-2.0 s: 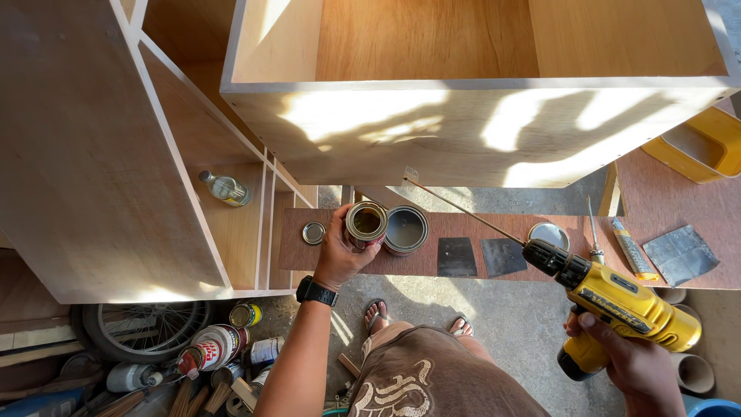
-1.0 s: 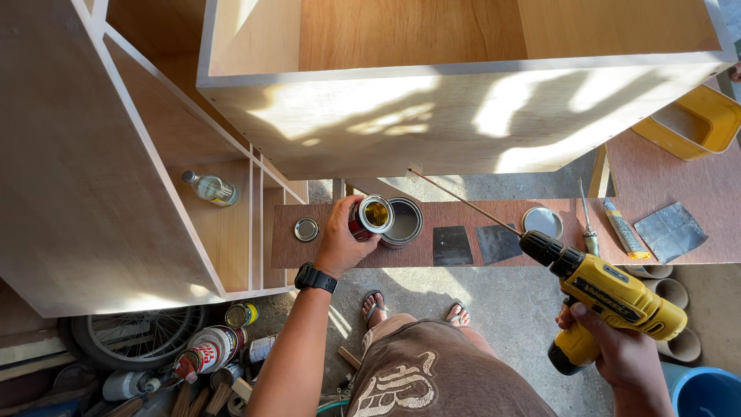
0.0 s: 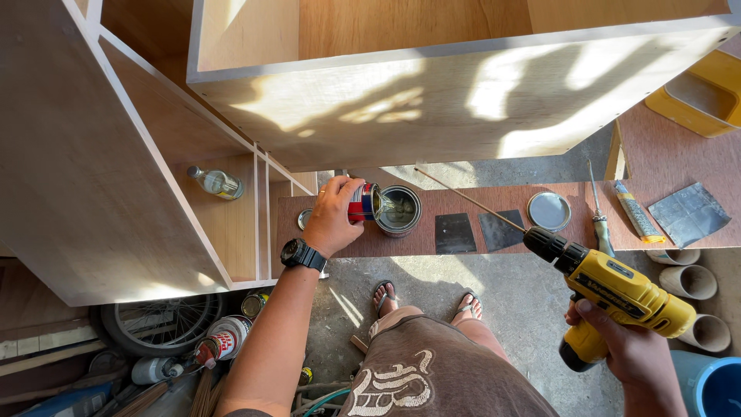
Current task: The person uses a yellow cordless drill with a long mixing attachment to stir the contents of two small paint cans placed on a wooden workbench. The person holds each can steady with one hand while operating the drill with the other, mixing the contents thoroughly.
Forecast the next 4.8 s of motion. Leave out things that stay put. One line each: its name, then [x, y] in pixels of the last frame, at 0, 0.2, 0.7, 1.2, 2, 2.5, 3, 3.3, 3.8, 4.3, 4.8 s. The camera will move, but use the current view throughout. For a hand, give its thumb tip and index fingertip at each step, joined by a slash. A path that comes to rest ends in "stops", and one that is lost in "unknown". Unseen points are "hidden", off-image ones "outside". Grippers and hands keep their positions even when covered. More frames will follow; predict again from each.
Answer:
yellow cordless drill with mixing rod: [617, 290] [626, 279] [604, 220] [517, 171] [414, 186] [412, 178] [408, 170] [409, 176] stops
small red and blue can: [364, 204] [363, 202] [368, 200] [382, 199] stops
left hand: [360, 222]/[363, 182] [358, 220]/[365, 181] [358, 215]/[372, 181] [365, 195]/[392, 189] [369, 199]/[397, 196] [371, 192]/[393, 190] stops
right hand: [583, 302]/[579, 289] [594, 298]/[595, 289] [585, 257]/[578, 247] [509, 220]/[469, 183] [428, 212]/[449, 207] [437, 215]/[450, 209] [423, 206]/[440, 196] [428, 210]/[445, 203] stops

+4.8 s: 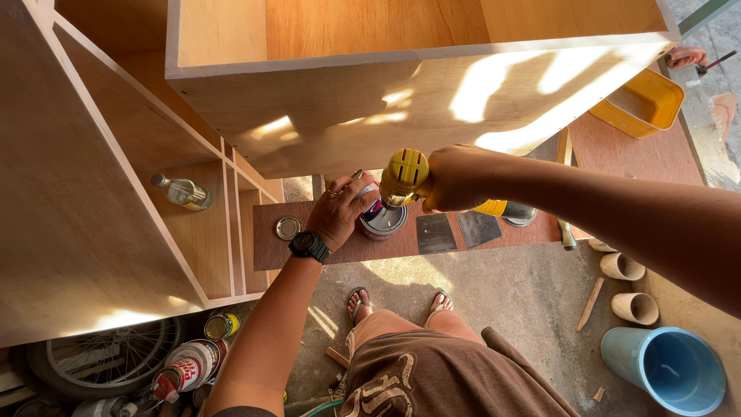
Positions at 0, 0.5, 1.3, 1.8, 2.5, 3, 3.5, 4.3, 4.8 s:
yellow cordless drill with mixing rod: [405, 175] [404, 174] [403, 174] [412, 174] [423, 176] [432, 176] stops
small red and blue can: [368, 202] [368, 200] [366, 199] [374, 200] [377, 200] [383, 201] stops
left hand: [354, 199]/[381, 192] [354, 198]/[380, 192] [353, 199]/[377, 191] [358, 200]/[384, 189] [357, 202]/[386, 191] [370, 195]/[395, 191] stops
right hand: [425, 208]/[438, 200] [425, 207]/[436, 197] [421, 207]/[433, 198] [430, 206]/[440, 196] [442, 208]/[454, 203] [449, 208]/[463, 206] stops

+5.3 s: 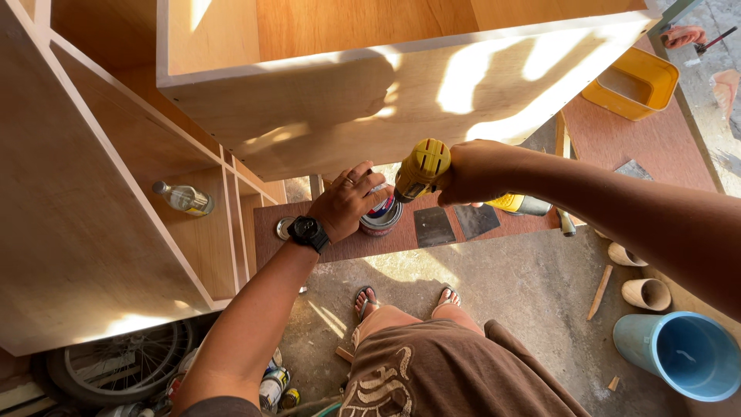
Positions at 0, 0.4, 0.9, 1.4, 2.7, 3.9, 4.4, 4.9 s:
yellow cordless drill with mixing rod: [424, 167] [423, 167] [422, 165] [425, 162] [422, 167] [463, 181] [516, 185] [502, 199]
small red and blue can: [379, 199] [379, 201] [378, 199] [373, 198] [367, 195] [353, 196] [359, 197] [384, 201]
left hand: [360, 198]/[391, 191] [361, 199]/[390, 191] [361, 198]/[388, 189] [356, 199]/[380, 188] [353, 209]/[376, 179] [347, 215]/[348, 173] [346, 213]/[364, 177] [361, 207]/[392, 186]
right hand: [441, 198]/[452, 196] [442, 200]/[454, 199] [440, 198]/[453, 195] [440, 194]/[458, 187] [439, 201]/[450, 199] [468, 211]/[480, 203] [502, 221]/[501, 212] [497, 231]/[489, 218]

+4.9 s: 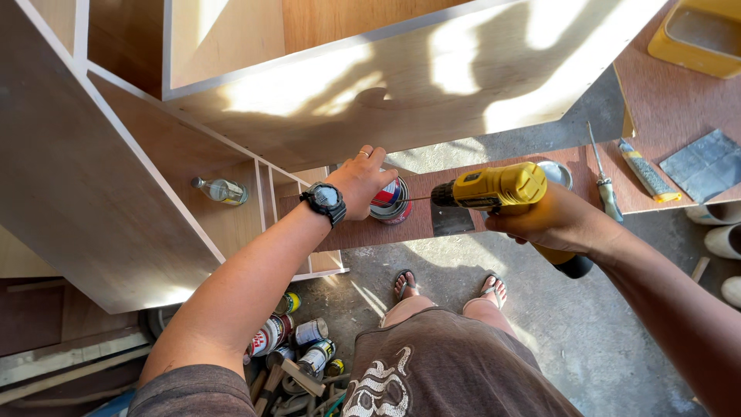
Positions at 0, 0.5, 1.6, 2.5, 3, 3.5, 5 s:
yellow cordless drill with mixing rod: [496, 189] [495, 185] [487, 183] [483, 180] [479, 180] [472, 179] [463, 180]
small red and blue can: [384, 191] [391, 194] [388, 190] [366, 189] [362, 195] [364, 187] [383, 194]
left hand: [361, 198]/[393, 176] [371, 192]/[400, 173] [369, 209]/[389, 180] [361, 211]/[363, 171] [363, 212]/[359, 173] [351, 202]/[367, 165] [354, 203]/[386, 177]
right hand: [488, 224]/[482, 210] [474, 221]/[496, 222] [474, 223]/[495, 224] [468, 219]/[486, 218] [464, 219]/[481, 217] [460, 221]/[478, 217] [453, 219]/[472, 217]

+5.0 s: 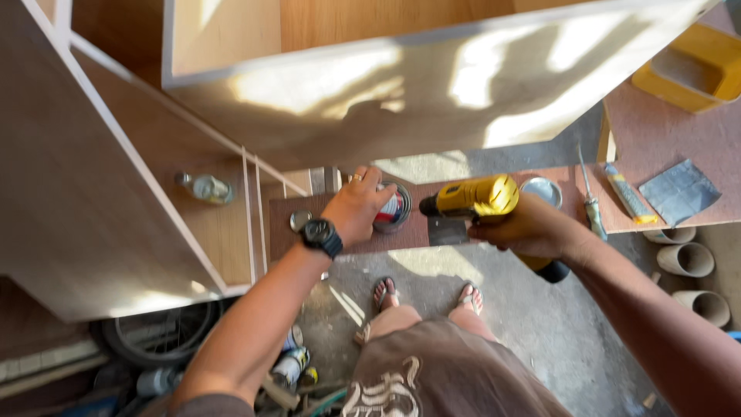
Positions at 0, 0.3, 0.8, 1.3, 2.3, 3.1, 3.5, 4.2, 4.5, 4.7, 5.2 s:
yellow cordless drill with mixing rod: [477, 198] [470, 200] [472, 200] [471, 201] [463, 203] [460, 202] [454, 202] [390, 177] [387, 177] [387, 181] [376, 170]
small red and blue can: [388, 205] [393, 199] [388, 205] [391, 203] [383, 205] [372, 198] [353, 208] [340, 217] [340, 219] [331, 217] [331, 217]
left hand: [357, 213]/[392, 188] [360, 208]/[397, 182] [358, 204]/[394, 188] [367, 202]/[395, 190] [373, 203]/[386, 195] [352, 216]/[376, 181] [358, 229]/[342, 189] [350, 236]/[329, 202] [349, 239]/[322, 205] [329, 244]/[306, 222] [390, 155]/[390, 156]
right hand: [466, 236]/[483, 234] [455, 236]/[474, 235] [457, 235]/[475, 234] [460, 239]/[476, 237] [453, 241]/[471, 240] [448, 239]/[469, 239] [443, 236]/[462, 238] [384, 206]/[418, 203] [388, 207]/[421, 199] [395, 217]/[425, 201] [389, 207]/[404, 188]

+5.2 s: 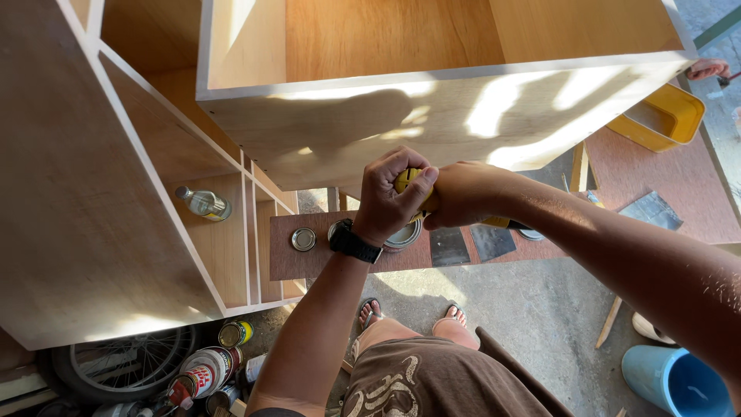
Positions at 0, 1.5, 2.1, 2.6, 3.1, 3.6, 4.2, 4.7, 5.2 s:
yellow cordless drill with mixing rod: [412, 188] [418, 189] [423, 197] [450, 189] [448, 188] [434, 199] [442, 195] [439, 204] [454, 186]
small round metal lid: [302, 239] [302, 239] [302, 239] [302, 239] [305, 241] [312, 245] [310, 254] [294, 261] [298, 259]
left hand: [434, 173]/[431, 174] [408, 255]/[371, 231] [373, 264]/[359, 242] [324, 257]/[282, 238] [319, 254]/[296, 237] [317, 259]/[301, 246] [324, 260]/[296, 231] [285, 269]/[268, 253] [290, 268]/[273, 259]
right hand: [421, 223]/[432, 206] [422, 219]/[438, 205] [430, 227]/[438, 209] [459, 220]/[463, 200] [456, 218]/[460, 198] [445, 231]/[433, 207] [450, 226]/[452, 204] [451, 235]/[448, 213] [464, 218]/[461, 196]

